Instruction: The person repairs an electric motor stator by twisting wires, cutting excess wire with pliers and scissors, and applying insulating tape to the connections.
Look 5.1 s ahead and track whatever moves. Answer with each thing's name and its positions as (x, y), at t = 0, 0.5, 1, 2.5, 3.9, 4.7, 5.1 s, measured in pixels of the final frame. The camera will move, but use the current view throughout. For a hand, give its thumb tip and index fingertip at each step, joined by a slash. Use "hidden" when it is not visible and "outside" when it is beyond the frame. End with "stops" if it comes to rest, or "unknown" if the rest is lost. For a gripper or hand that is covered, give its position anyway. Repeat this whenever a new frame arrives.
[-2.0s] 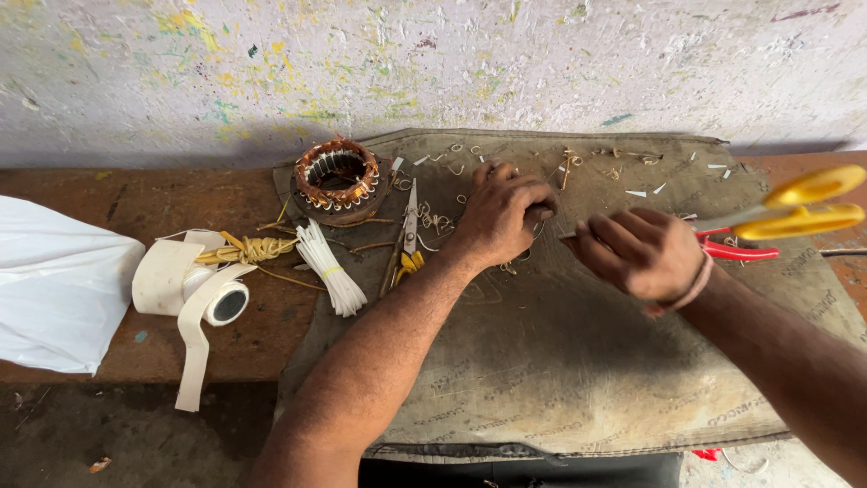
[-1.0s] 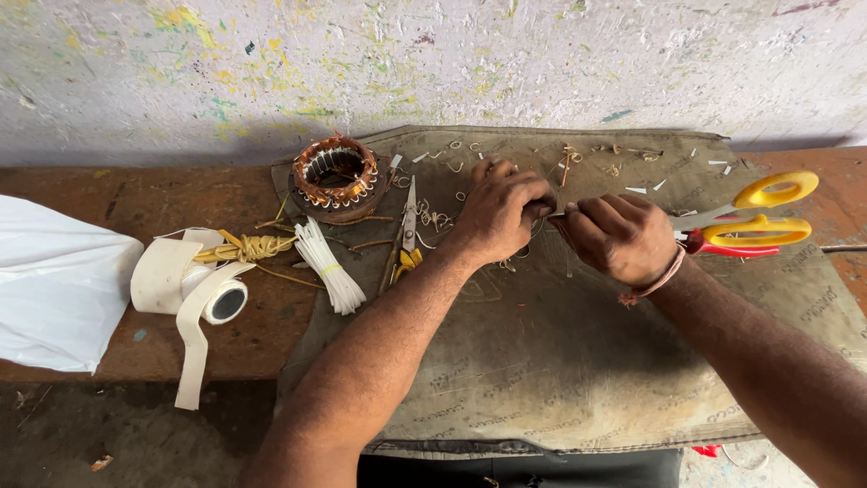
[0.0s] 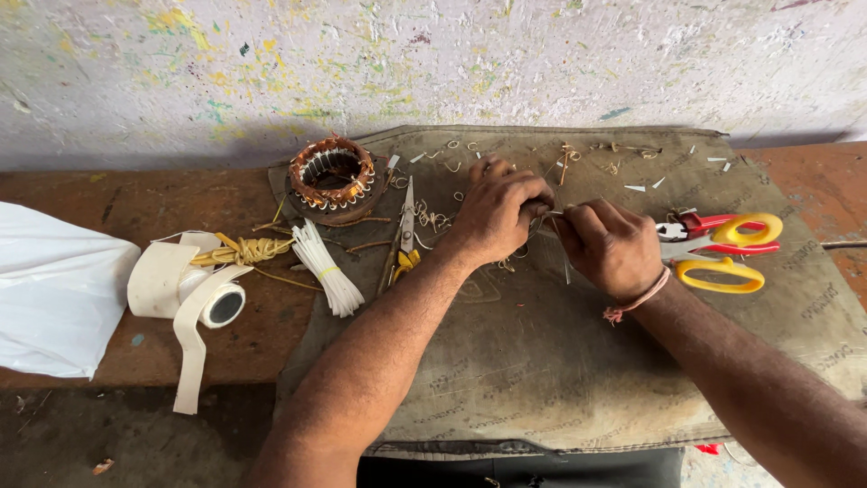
large yellow-handled scissors: (675, 249) (702, 261) (712, 249) (691, 230) (738, 272) (720, 254) (714, 286)
right hand: (557, 222)/(571, 220) (570, 243)/(584, 237) (575, 229)/(593, 223) (567, 221)/(571, 213) (594, 244)/(615, 243) (574, 247)/(587, 241) (588, 279)/(612, 279)

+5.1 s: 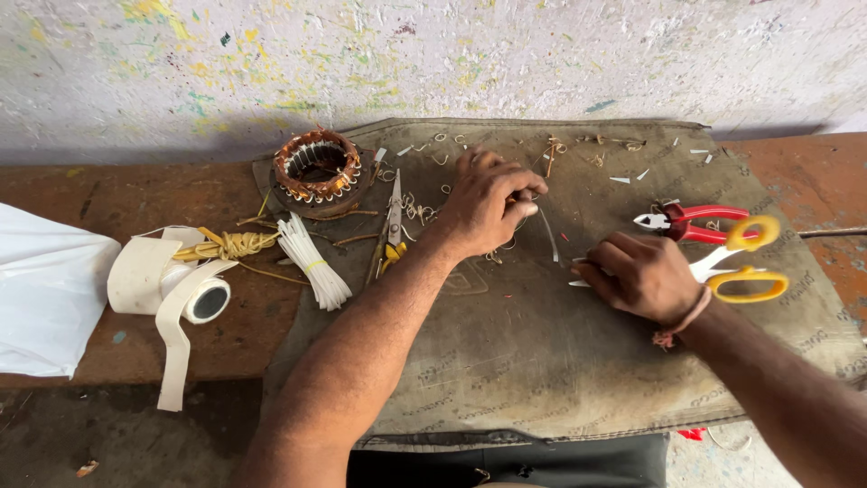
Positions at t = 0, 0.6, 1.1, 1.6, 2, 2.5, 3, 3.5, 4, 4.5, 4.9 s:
large yellow-handled scissors: (699, 271) (688, 269) (692, 270) (695, 269) (695, 269) (698, 272) (693, 268) (694, 266) (691, 264) (690, 265) (668, 267)
left hand: (535, 208)/(539, 195) (619, 245)/(606, 236) (476, 252)/(543, 177) (477, 213)/(553, 172) (520, 214)/(567, 136) (507, 235)/(527, 226) (516, 241)/(505, 240) (563, 271)/(537, 276) (515, 233)/(539, 218) (513, 236)/(536, 227) (510, 237)/(534, 231)
right hand: (576, 267)/(600, 266) (578, 262)/(590, 255) (579, 257)/(603, 259) (580, 256)/(605, 258) (581, 256)/(604, 256) (582, 257)/(606, 259) (579, 256)/(602, 256) (580, 254)/(603, 254) (578, 258)/(601, 253) (576, 258)/(600, 255) (551, 251)/(566, 238)

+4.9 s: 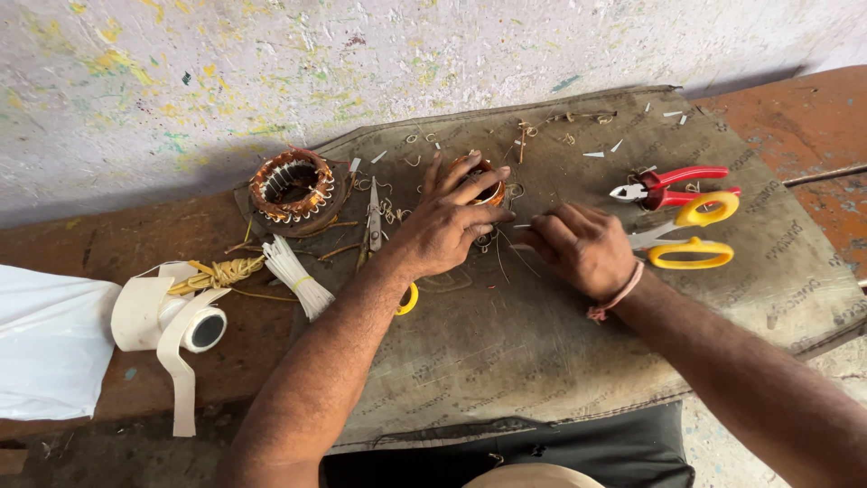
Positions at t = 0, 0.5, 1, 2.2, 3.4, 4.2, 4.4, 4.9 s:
large yellow-handled scissors: (642, 241) (616, 239) (620, 235) (630, 217) (671, 244) stops
left hand: (487, 231)/(509, 222) (480, 229)/(512, 221) (494, 232)/(500, 223) (497, 230)/(498, 225) (443, 207)/(518, 181) (492, 188)/(522, 116) (492, 171)/(504, 128) (488, 221)/(501, 197)
right hand: (526, 240)/(537, 226) (508, 245)/(514, 229) (505, 239)/(518, 227) (513, 241)/(525, 234) (555, 249)/(580, 247) stops

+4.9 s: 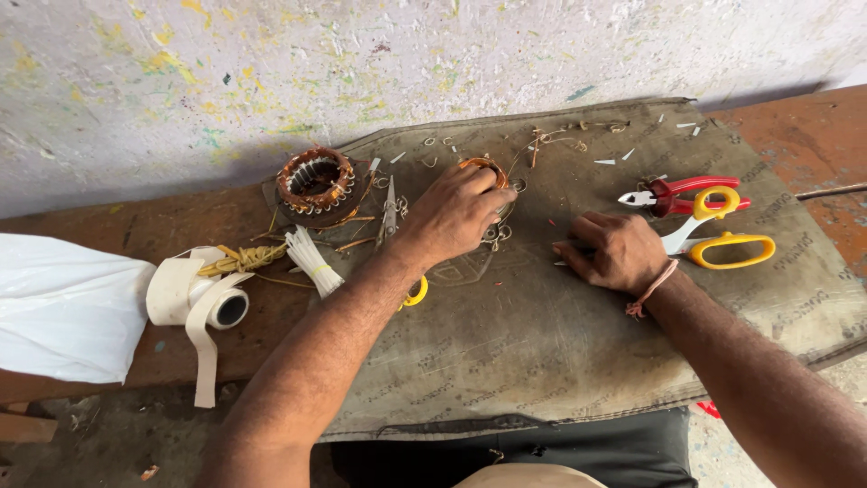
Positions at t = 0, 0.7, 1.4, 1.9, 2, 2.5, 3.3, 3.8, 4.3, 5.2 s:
large yellow-handled scissors: (673, 243) (673, 240) (646, 238) (625, 235) (624, 235) (668, 248) stops
left hand: (499, 216)/(512, 194) (508, 212)/(507, 204) (508, 217)/(508, 210) (499, 218)/(510, 209) (502, 216)/(510, 203) (505, 219)/(503, 209) (504, 208)/(512, 184) (505, 203)/(505, 198) (496, 201)/(497, 176) (463, 209)/(486, 160)
right hand: (562, 248)/(587, 244) (559, 247)/(587, 242) (532, 228)/(553, 220) (514, 227)/(530, 222) (517, 230)/(532, 223) (559, 245)/(577, 238) stops

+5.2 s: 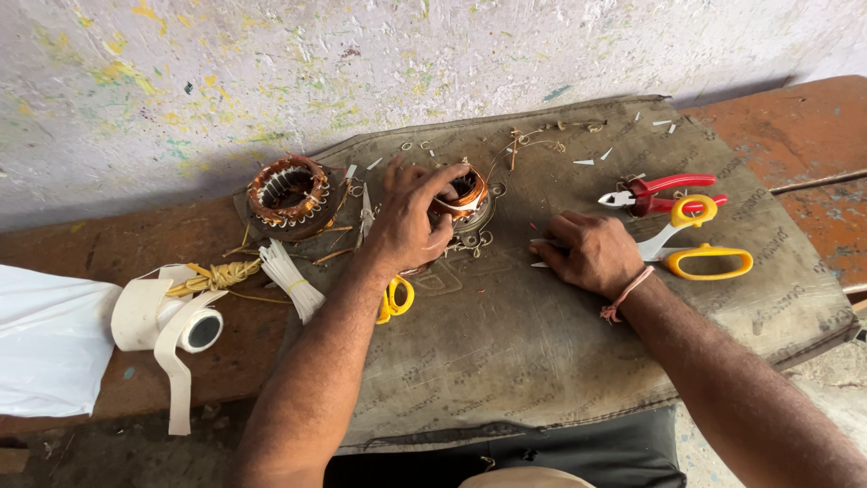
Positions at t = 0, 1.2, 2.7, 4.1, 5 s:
large yellow-handled scissors: (652, 249) (657, 250) (654, 249) (616, 215) (635, 238)
left hand: (444, 217)/(465, 167) (483, 194)/(491, 181) (488, 211)/(490, 193) (487, 214)/(489, 203) (481, 208)/(487, 201)
right hand: (537, 246)/(559, 241) (542, 246)/(565, 238) (540, 244)/(563, 237) (491, 227)/(505, 221) (518, 218)/(535, 212)

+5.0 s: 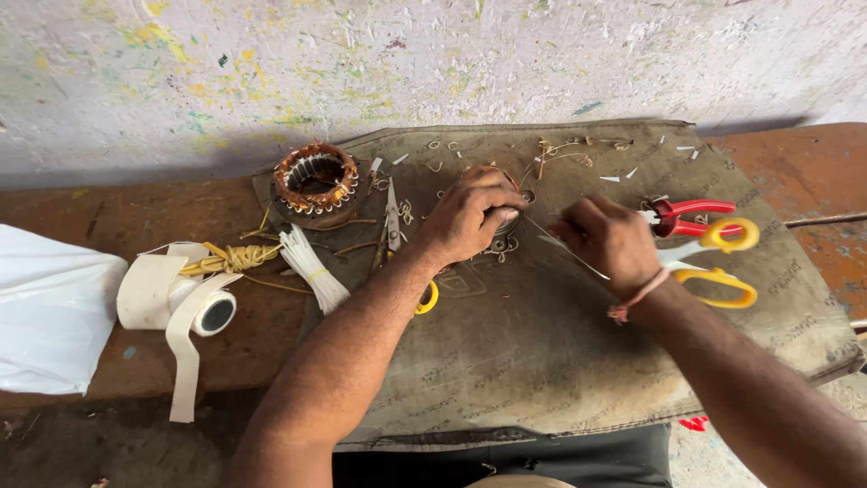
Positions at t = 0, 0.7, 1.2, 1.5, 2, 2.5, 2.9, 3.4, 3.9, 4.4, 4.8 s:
large yellow-handled scissors: (668, 258) (649, 242) (755, 276) (668, 254) (662, 236) (726, 256) (661, 221) (710, 244) (693, 224) (677, 202) (766, 274)
right hand: (550, 226)/(568, 223) (523, 235)/(537, 227) (603, 263)/(626, 257) (542, 229)/(559, 224) (528, 233)/(542, 228) (577, 237)/(599, 230) (536, 230)/(545, 225) (566, 270)/(576, 261) (548, 227)/(561, 221) (548, 232)/(548, 227) (607, 299)/(622, 282)

